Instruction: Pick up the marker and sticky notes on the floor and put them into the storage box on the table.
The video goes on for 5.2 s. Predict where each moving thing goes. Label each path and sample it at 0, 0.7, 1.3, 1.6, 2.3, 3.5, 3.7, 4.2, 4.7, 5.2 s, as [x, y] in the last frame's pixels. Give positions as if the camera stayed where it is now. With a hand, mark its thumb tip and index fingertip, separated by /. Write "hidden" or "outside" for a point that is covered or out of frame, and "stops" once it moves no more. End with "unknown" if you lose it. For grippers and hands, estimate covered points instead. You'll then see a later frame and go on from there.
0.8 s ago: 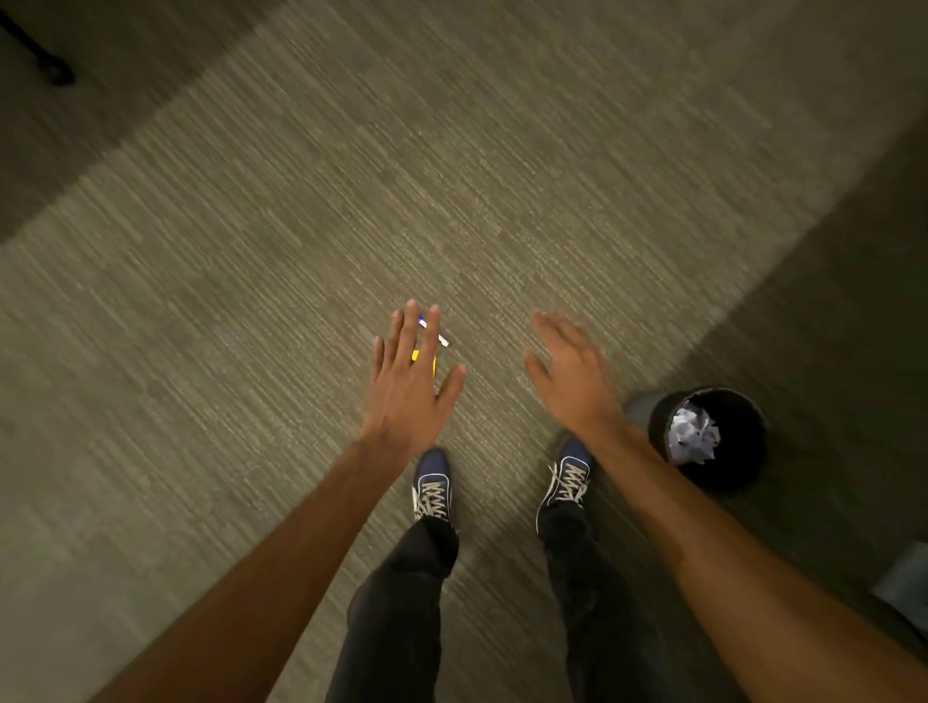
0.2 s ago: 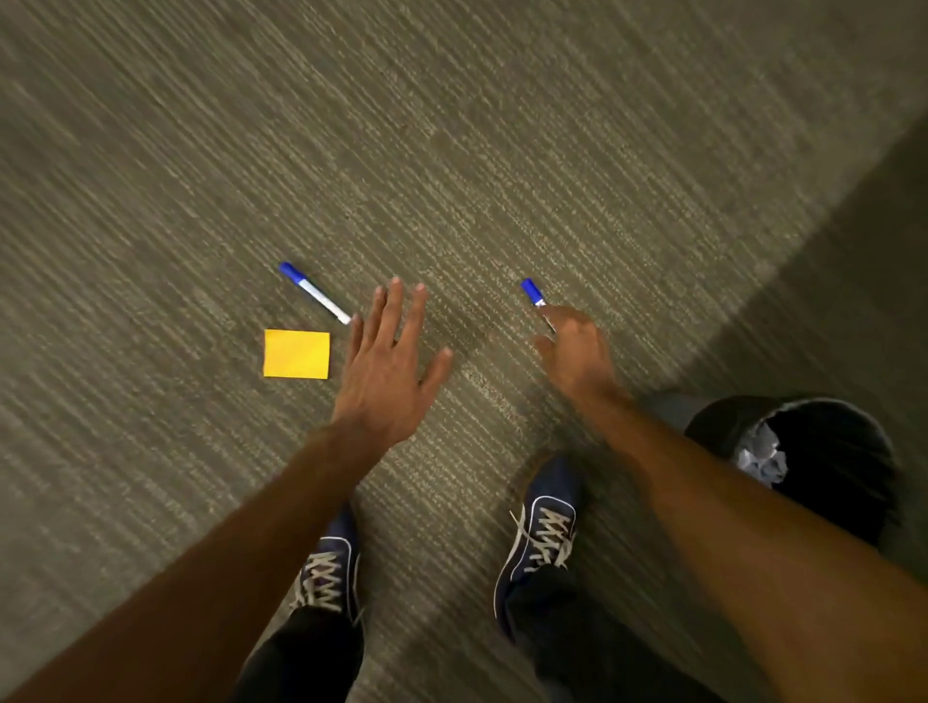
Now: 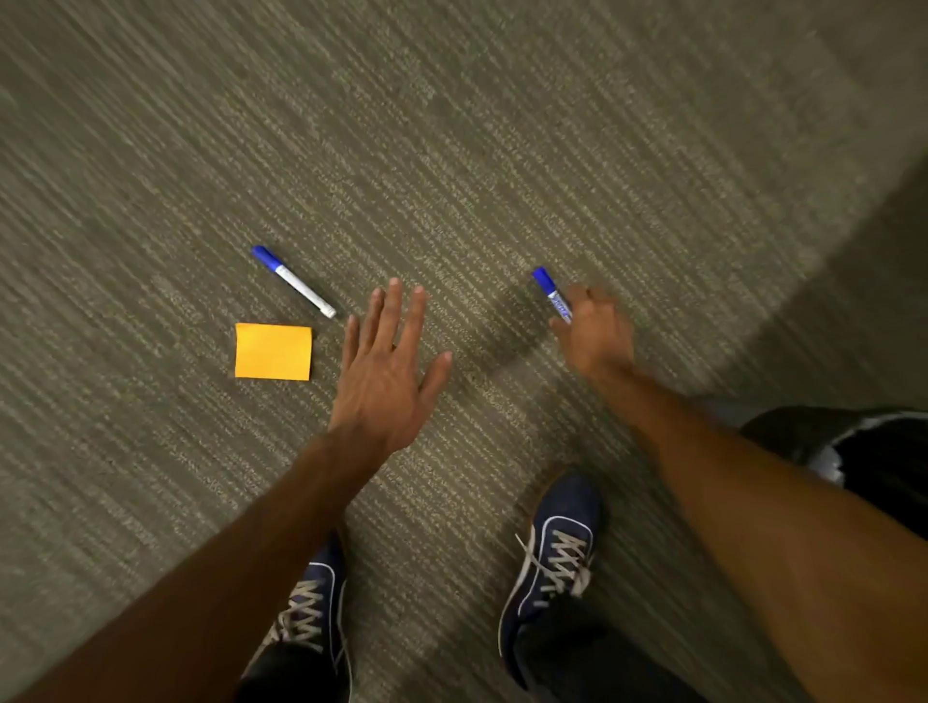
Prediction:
blue-capped white marker: [558, 302] [427, 278] [294, 279] [313, 262] [383, 288] hidden hidden hidden hidden hidden
blue-capped white marker: [294, 281] [294, 281] [294, 281] [306, 271] [343, 320] hidden hidden hidden hidden hidden
orange-yellow sticky note pad: [273, 352] [273, 352] [273, 352] [284, 365] [184, 384] hidden hidden hidden hidden hidden
left hand: [445, 351]/[414, 289] [343, 336]/[298, 282] [287, 357]/[240, 305] [296, 374]/[266, 326] [181, 374]/[164, 373] unknown
right hand: [556, 324]/[569, 301] [429, 292]/[438, 286] [284, 300]/[299, 268] [303, 277]/[314, 272] [336, 336]/[364, 217] unknown

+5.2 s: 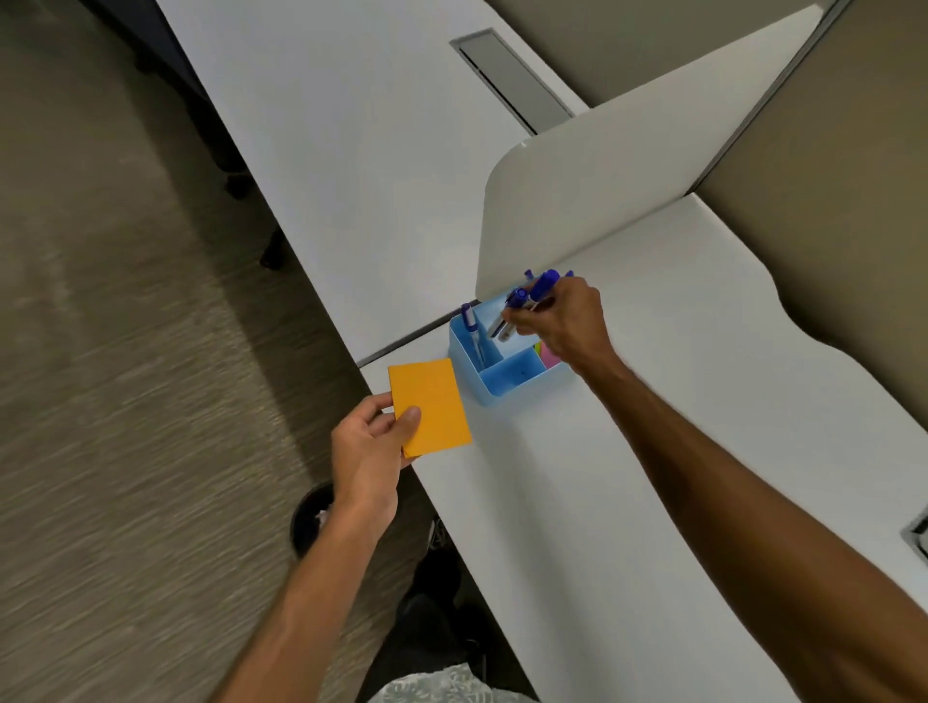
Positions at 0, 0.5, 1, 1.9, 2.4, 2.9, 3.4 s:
blue-capped white marker: [531, 300] [482, 321] [472, 320] hidden hidden hidden hidden
blue-capped white marker: [506, 313] [477, 333] [460, 329] hidden hidden hidden hidden
orange-yellow sticky note pad: [431, 407] [424, 392] [420, 396] [456, 390] [597, 343] [577, 347] [558, 347]
left hand: [414, 409]/[406, 395] [411, 394]/[406, 382] [406, 399]/[400, 387] [434, 372]/[438, 357] [489, 375]/[478, 345] [491, 374]/[488, 349] [493, 357]/[482, 329]
right hand: [506, 309]/[519, 298] [472, 344]/[483, 340] [463, 342]/[473, 306] [469, 361]/[468, 357] [616, 353]/[636, 330] [581, 344]/[604, 320] [560, 333]/[587, 324]

